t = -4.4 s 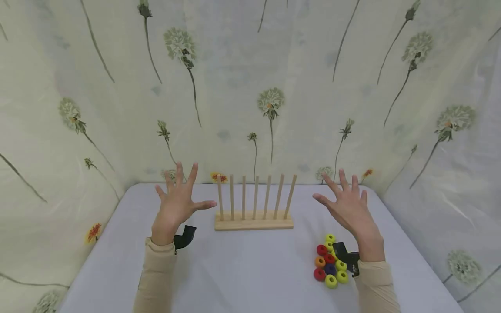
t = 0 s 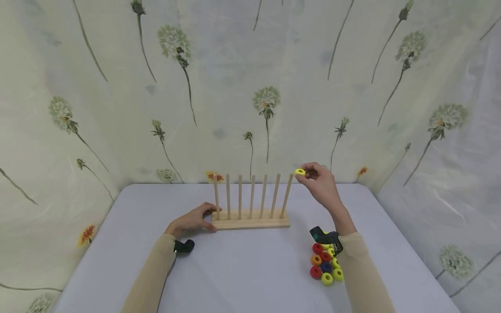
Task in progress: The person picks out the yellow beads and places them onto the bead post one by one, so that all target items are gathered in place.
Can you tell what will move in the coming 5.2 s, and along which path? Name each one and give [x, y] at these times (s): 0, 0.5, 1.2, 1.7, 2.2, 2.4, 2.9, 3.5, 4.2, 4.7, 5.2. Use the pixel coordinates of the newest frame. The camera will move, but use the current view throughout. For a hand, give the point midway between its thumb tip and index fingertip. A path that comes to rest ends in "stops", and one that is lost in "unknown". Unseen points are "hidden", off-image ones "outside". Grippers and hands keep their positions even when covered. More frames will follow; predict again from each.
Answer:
yellow bead: [300, 172] [294, 169] [292, 172] [291, 175] [282, 216] stops
yellow bead: [334, 244] [334, 244] [334, 244] [334, 244] [334, 244] [334, 244] [334, 244] [334, 244] [334, 244] [334, 243] [337, 229]
right hand: [306, 173] [300, 169] [299, 173] [298, 175] [297, 176] [303, 178] [325, 201] [343, 235] [340, 240] [340, 240] [341, 226]

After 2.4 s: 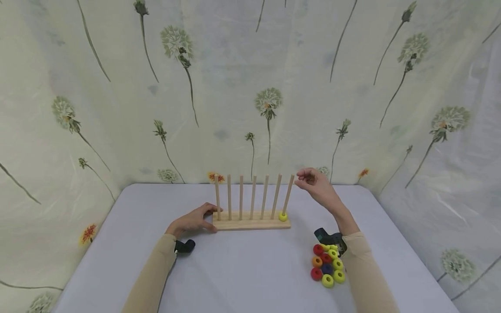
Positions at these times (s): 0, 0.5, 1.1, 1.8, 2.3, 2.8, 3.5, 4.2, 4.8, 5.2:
yellow bead: [335, 245] [335, 245] [335, 245] [335, 245] [335, 244] [338, 231] [316, 186] [296, 171] [294, 173] [285, 212]
right hand: [304, 179] [326, 202] [344, 236] [340, 242] [340, 242] [342, 227] [322, 186] [304, 171] [301, 174] [300, 174]

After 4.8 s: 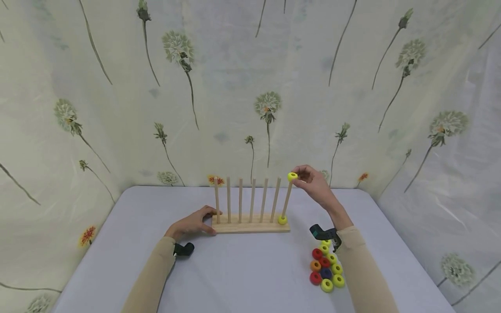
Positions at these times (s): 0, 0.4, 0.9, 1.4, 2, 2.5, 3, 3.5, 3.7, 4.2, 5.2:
yellow bead: [293, 176] [284, 216] stops
yellow bead: [326, 243] [326, 243] [326, 243] [326, 243] [326, 243] [325, 241] [327, 239] [330, 230] [325, 218] [309, 189] [292, 175]
right hand: [300, 177] [300, 177] [304, 178] [326, 203] [335, 232] [332, 238] [332, 237] [334, 226] [331, 216] [316, 189] [301, 176]

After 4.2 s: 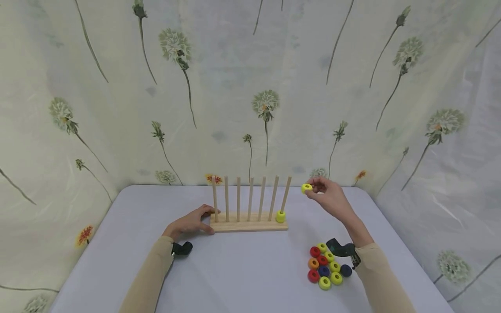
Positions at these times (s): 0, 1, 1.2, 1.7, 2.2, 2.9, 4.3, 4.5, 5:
yellow bead: [307, 188] [290, 174] [290, 176] [282, 210] stops
yellow bead: [322, 248] [322, 248] [322, 248] [322, 248] [322, 248] [322, 248] [321, 244] [321, 242] [320, 226]
right hand: [314, 188] [299, 175] [299, 177] [298, 178] [304, 180] [331, 227] [327, 241] [327, 240] [326, 223]

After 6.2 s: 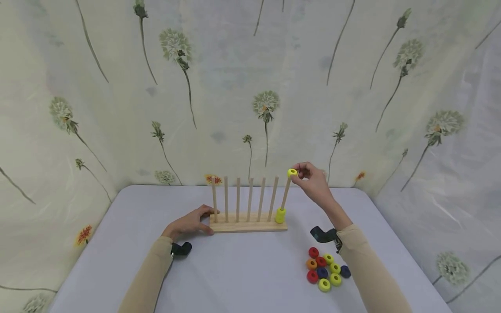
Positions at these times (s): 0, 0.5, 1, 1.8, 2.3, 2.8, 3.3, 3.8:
yellow bead: [293, 172] [291, 175] [283, 207] stops
right hand: [301, 173] [298, 176] [298, 177] [322, 216] [335, 245] [333, 254] [334, 255] [334, 248]

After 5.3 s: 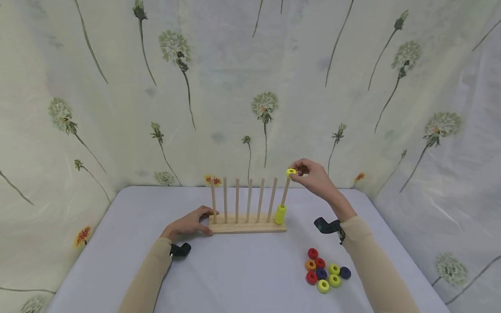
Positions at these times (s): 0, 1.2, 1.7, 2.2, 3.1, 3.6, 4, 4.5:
yellow bead: [291, 172] [282, 204] stops
yellow bead: [334, 270] [334, 270] [334, 270] [334, 270] [332, 267] [332, 267] [332, 257] [317, 214]
right hand: [299, 173] [297, 178] [315, 205] [334, 235] [339, 265] [337, 263] [337, 254] [323, 214]

